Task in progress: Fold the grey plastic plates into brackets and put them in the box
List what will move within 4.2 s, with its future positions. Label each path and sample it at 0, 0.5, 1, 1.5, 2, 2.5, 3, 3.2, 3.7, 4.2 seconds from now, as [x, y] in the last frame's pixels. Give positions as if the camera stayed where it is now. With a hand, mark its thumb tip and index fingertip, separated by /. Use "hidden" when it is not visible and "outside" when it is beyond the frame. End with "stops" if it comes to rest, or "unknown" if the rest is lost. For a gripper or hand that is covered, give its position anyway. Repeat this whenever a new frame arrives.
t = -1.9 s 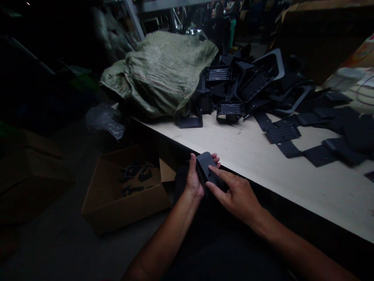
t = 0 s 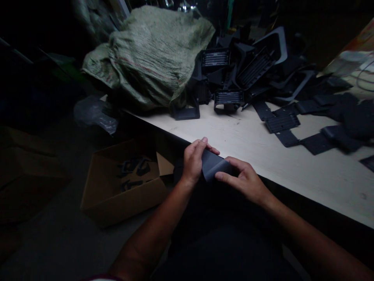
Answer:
grey plastic bracket with keyhole cover: [213, 165] [221, 174] [228, 173] [226, 157] [220, 163] [214, 163] [223, 160] [226, 162] [220, 135] [217, 134]
left hand: [208, 140]/[211, 150] [216, 149]/[206, 161] [217, 160]/[212, 171] [211, 157]/[209, 166] [218, 148]/[223, 150] [207, 146]/[213, 146] [206, 144]/[210, 150] [207, 142]/[209, 150] [204, 127]/[203, 138] [203, 123]/[209, 132]
right hand: [214, 174]/[216, 172] [228, 160]/[229, 171] [230, 148]/[234, 161] [231, 156]/[223, 162] [223, 171]/[217, 174] [226, 168]/[219, 164] [232, 150]/[233, 164] [231, 147]/[232, 160] [245, 122]/[240, 127] [225, 130]/[220, 142]

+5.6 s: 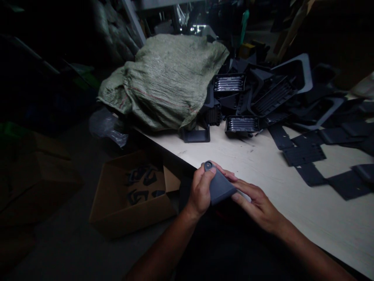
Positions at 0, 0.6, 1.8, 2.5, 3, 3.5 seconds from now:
grey plastic bracket with keyhole cover: [221, 187] [210, 186] [197, 192] hidden hidden hidden
grey ribbed plastic bracket: [196, 135] [196, 135] [196, 135] [210, 145] [217, 154] [215, 154]
green woven sack: [165, 80] [165, 80] [165, 80] [165, 80] [157, 80] [153, 80]
left hand: [216, 167]/[224, 174] [205, 160]/[211, 178] [179, 177]/[174, 197] [162, 149]/[165, 147] [165, 96]/[165, 99] [160, 99]/[160, 102]
right hand: [231, 196]/[220, 183] [227, 198]/[223, 181] [214, 157]/[212, 169] [222, 142]/[222, 136] [230, 151]/[229, 148] [229, 151]/[228, 147]

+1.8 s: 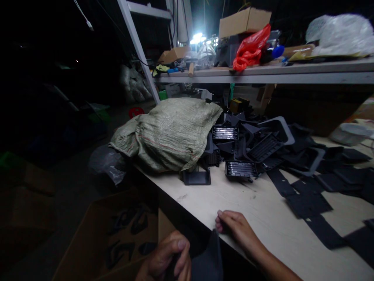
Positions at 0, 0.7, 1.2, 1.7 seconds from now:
grey ribbed plastic bracket: [197, 177] [213, 189] [221, 201] [219, 200]
green woven sack: [169, 133] [169, 133] [166, 131] [162, 131]
left hand: [182, 239]/[174, 270] [165, 198]/[166, 193] [171, 141]/[171, 142] [166, 143]/[166, 145]
right hand: [219, 210]/[217, 223] [224, 188]/[224, 180] [234, 200]/[233, 194] [233, 199]/[231, 193]

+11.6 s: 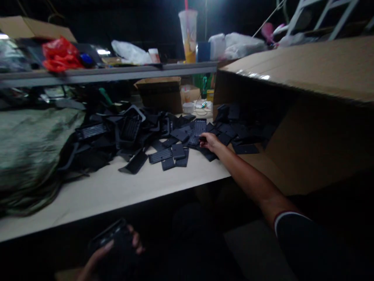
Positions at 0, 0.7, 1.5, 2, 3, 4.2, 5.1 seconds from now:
grey ribbed plastic bracket: [114, 248] [124, 251] [110, 249] [102, 242] [111, 225] [112, 229] [122, 226]
flat grey keyhole plate: [197, 134] [179, 155] [152, 180] [148, 178] [114, 222] [121, 224] [124, 225]
left hand: [117, 241]/[129, 232] [110, 232]/[141, 231] [83, 234]/[118, 223] [64, 240]/[102, 216] [88, 220]/[119, 207] [93, 214]/[109, 213] [108, 215]/[108, 233]
right hand: [198, 131]/[198, 134] [187, 158]/[186, 158] [156, 189]/[154, 173] [150, 186]/[151, 173] [115, 241]/[113, 221] [109, 232]/[117, 229] [115, 211]/[131, 216]

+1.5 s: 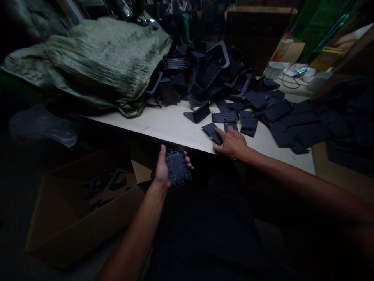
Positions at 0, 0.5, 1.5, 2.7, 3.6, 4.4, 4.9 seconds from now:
grey ribbed plastic bracket: [178, 167] [174, 159] [180, 151] [184, 154] [193, 157] [186, 144] [183, 151]
flat grey keyhole plate: [213, 133] [210, 130] [182, 150] [191, 155] [195, 157] [187, 144] [186, 157]
left hand: [163, 146]/[186, 153] [152, 142]/[177, 141] [167, 137]/[186, 141] [173, 135]/[181, 141] [185, 143]/[180, 156] [174, 143]/[180, 147] [181, 137]/[184, 142]
right hand: [214, 143]/[217, 128] [210, 138]/[213, 127] [182, 164]/[181, 149] [185, 156]/[187, 157] [191, 143]/[198, 154] [190, 140]/[188, 150] [186, 153]/[186, 163]

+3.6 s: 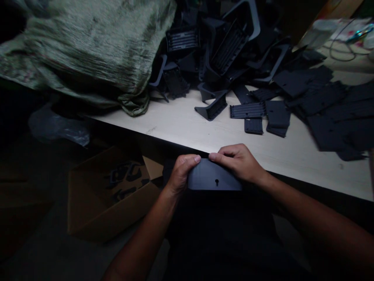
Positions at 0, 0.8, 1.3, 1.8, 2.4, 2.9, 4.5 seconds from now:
grey ribbed plastic bracket: [213, 176] [203, 158] [199, 168] [202, 171] [205, 172] [207, 181] [207, 168]
flat grey keyhole plate: [214, 176] [204, 157] [204, 176] [207, 180] [209, 182] [211, 183] [212, 176]
left hand: [201, 157]/[195, 170] [188, 157]/[195, 158] [196, 149]/[199, 153] [194, 150]/[199, 154] [197, 152]/[201, 156] [197, 153]/[201, 157] [206, 149]/[210, 151]
right hand: [210, 158]/[219, 169] [209, 157]/[206, 165] [205, 175]/[204, 182] [197, 189]/[200, 176] [209, 180]/[207, 185] [215, 170]/[216, 184] [209, 176]/[207, 179]

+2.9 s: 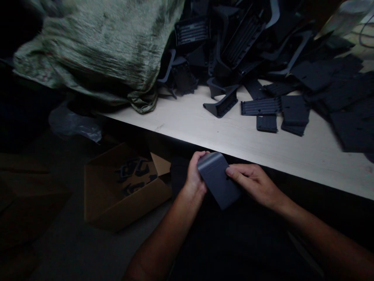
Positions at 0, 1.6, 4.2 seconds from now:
grey ribbed plastic bracket: [217, 180] [218, 167] hidden
left hand: [206, 151]/[210, 155] [217, 148]/[221, 149] [152, 184]/[157, 190]
right hand: [227, 170]/[227, 184] [221, 176]/[217, 178] [205, 143]/[199, 138]

